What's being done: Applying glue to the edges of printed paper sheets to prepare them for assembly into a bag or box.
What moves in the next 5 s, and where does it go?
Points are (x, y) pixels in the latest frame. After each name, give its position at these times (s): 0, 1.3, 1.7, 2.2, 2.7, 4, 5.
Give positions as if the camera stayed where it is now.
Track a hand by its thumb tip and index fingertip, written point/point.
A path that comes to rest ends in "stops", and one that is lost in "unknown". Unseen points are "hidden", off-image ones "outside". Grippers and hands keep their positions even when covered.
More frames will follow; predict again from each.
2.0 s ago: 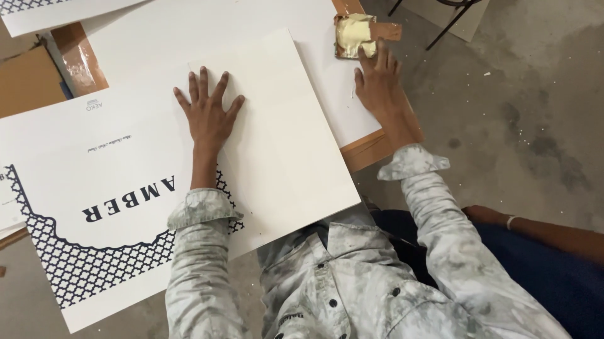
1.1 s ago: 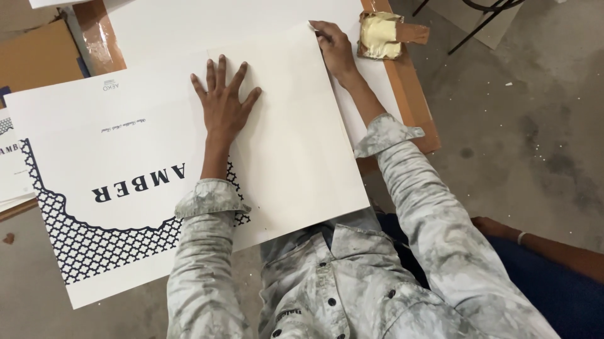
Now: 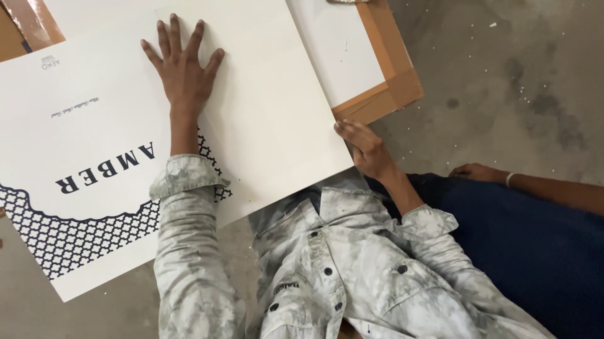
white AMBER printed paper sheet: (160, 127) (160, 127) (160, 127) (160, 127) (160, 127) (160, 127) (167, 140)
left hand: (223, 52)/(200, 24) (218, 53)/(195, 24) (220, 55)/(198, 27) (222, 57)/(200, 33) (214, 52)/(191, 26) (216, 54)/(192, 25) (213, 59)/outside
right hand: (356, 139)/(337, 124) (291, 0)/outside (324, 69)/(294, 51) (361, 155)/(338, 144) (363, 147)/(348, 135) (357, 156)/(331, 139) (361, 121)/(360, 100)

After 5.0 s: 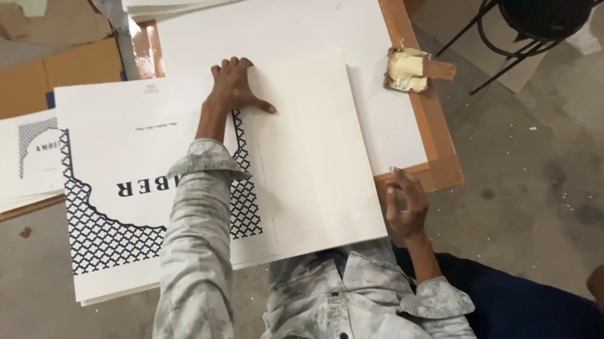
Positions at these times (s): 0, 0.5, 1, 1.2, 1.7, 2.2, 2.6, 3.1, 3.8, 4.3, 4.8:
white AMBER printed paper sheet: (222, 174) (225, 138) (207, 88) (194, 54) stops
left hand: (272, 115)/(249, 65) (273, 89)/(248, 28) unknown
right hand: (393, 187)/(395, 168) (404, 177)/(418, 154) (406, 172)/(423, 151) (398, 149)/(409, 131) (383, 101)/(392, 87) (391, 99)/(393, 87) (332, 122)/(356, 90) (334, 81)/(335, 70) (343, 102)/(339, 86) (351, 139)/(346, 120) (358, 172)/(354, 156)

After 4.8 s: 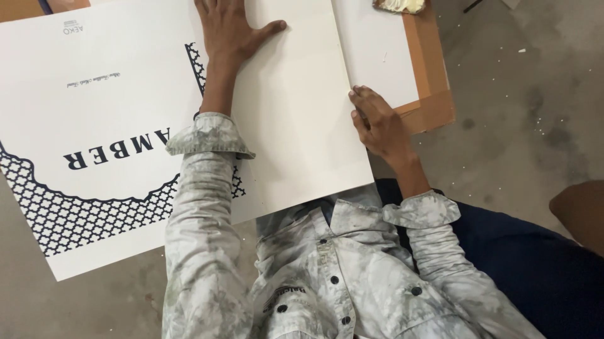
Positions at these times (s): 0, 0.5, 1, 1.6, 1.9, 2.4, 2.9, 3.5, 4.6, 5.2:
right hand: (355, 111)/(352, 92) (383, 21)/outside (383, 20)/(391, 1) (382, 21)/outside outside outside (358, 77)/(341, 58) (374, 139)/(356, 118) (397, 97)/(395, 75) (394, 26)/(397, 5)

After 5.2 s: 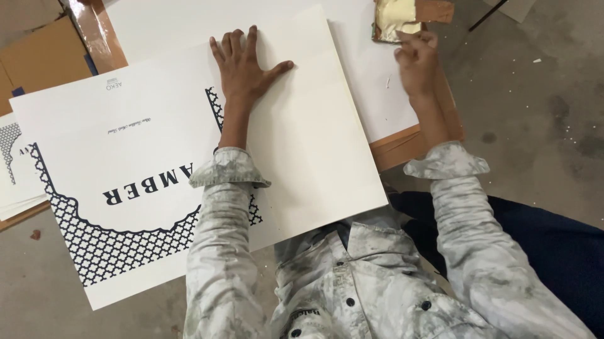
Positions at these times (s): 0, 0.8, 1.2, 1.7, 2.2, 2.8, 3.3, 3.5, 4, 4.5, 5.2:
white AMBER printed paper sheet: (198, 155) (198, 155) (198, 155) (198, 155) (198, 155) (198, 155) (198, 155) (200, 153) (207, 143) (193, 50) outside
left hand: (293, 67)/(251, 26) (291, 65)/(249, 24) (293, 65)/(251, 24) (292, 64)/(250, 23) (290, 65)/(246, 25) (289, 63)/(247, 23) (290, 62)/(249, 22) (287, 67)/(250, 27) (276, 31)/outside outside (296, 59)/(287, 67)
right hand: (395, 53)/(396, 34) (393, 180)/(374, 165) (409, 208)/(387, 192) (402, 164)/(397, 148) (319, 29)/(316, 5) (372, 165)/(361, 145) (424, 220)/(394, 204) (474, 191)/(425, 165) (418, 128)/(414, 101) (427, 126)/(427, 100) (379, 38)/(389, 16)

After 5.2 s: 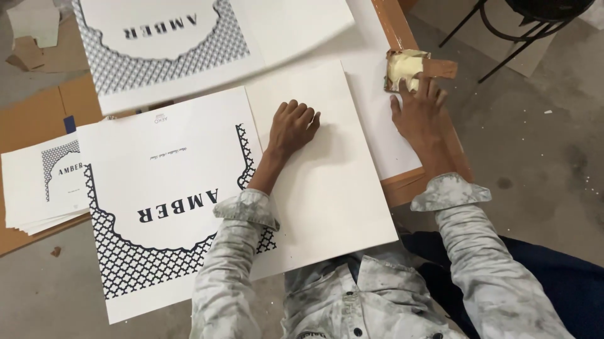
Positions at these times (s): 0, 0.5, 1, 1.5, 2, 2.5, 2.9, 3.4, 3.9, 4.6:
left hand: (318, 114)/(309, 121) (322, 109)/(296, 76) stops
right hand: (393, 100)/(402, 82) (382, 95)/(379, 80) (343, 78)/(339, 60) (346, 91)/(343, 74) (353, 126)/(352, 108) (361, 165)/(364, 142) (391, 132)/(395, 117) (393, 103)/(397, 87) (381, 108)/(381, 95) (369, 127)/(358, 117)

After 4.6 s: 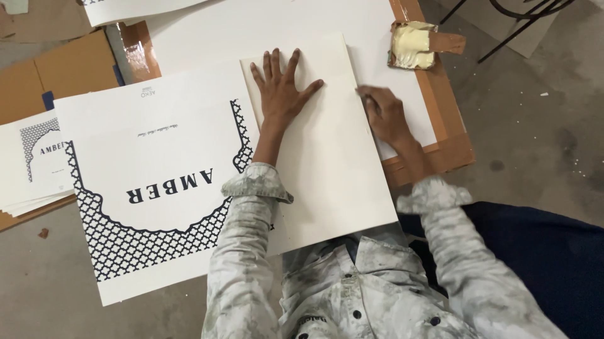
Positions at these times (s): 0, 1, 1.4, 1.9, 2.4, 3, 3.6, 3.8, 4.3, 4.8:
right hand: (371, 100)/(360, 90) (408, 210)/(393, 193) (415, 230)/(400, 209) (425, 209)/(412, 193) (341, 55)/(341, 27) (370, 129)/(360, 112) (408, 231)/(396, 209) (428, 213)/(417, 190) (333, 55)/(356, 10) (361, 130)/(376, 92)

